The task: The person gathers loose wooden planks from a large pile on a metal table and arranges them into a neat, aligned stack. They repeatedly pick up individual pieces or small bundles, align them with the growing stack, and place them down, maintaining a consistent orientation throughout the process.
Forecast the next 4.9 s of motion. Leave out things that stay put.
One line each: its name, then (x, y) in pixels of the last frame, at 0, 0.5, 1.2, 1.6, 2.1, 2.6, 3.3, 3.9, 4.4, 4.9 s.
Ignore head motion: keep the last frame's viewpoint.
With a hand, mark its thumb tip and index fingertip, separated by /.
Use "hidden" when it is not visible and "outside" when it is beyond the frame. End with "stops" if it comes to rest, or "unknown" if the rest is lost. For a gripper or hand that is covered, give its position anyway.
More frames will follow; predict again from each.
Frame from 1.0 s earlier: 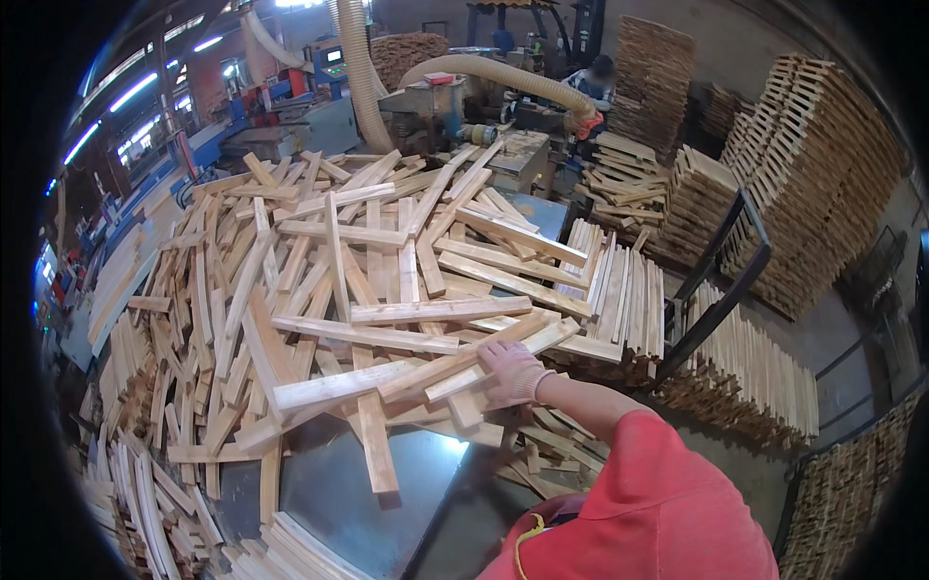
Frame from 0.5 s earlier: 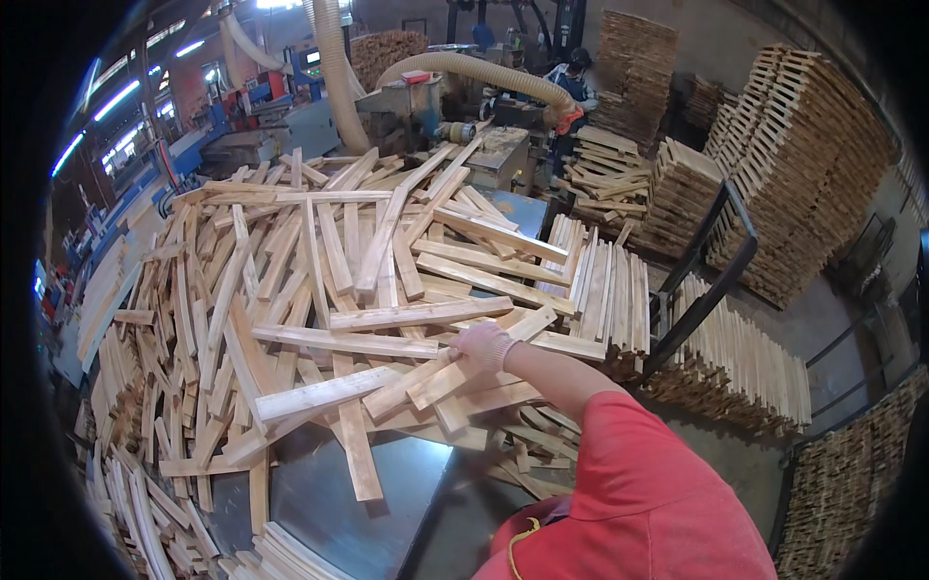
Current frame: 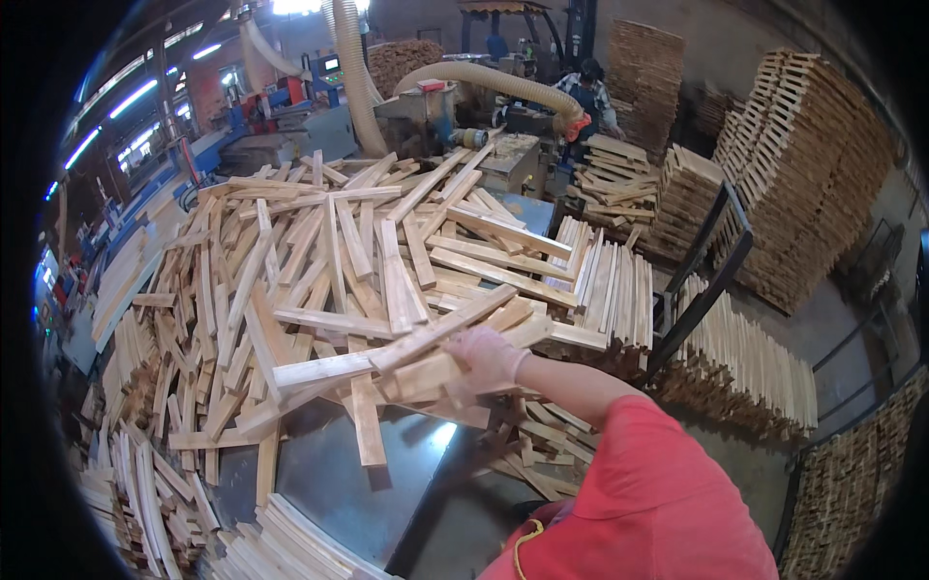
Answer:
light wooden plank: (472, 362) (397, 494) (359, 554) hidden hidden hidden hidden hidden hidden hidden
bundle of aligned wooden planks: hidden (337, 571) outside (355, 553) (362, 558) (246, 531) (338, 558) (340, 562) (342, 541) (351, 560)
left hand: (392, 578)/(354, 576) (401, 573)/(358, 568) outside outside outside (262, 568)/(239, 567) outside outside outside outside
right hand: (463, 386)/(450, 361) (373, 494)/(361, 476) (368, 552)/(363, 541) (368, 532)/(368, 521) (332, 539)/(340, 521) (253, 503)/(238, 475) (366, 527)/(347, 512) (343, 514)/(336, 501) (344, 507)/(346, 486) (373, 525)/(367, 512)

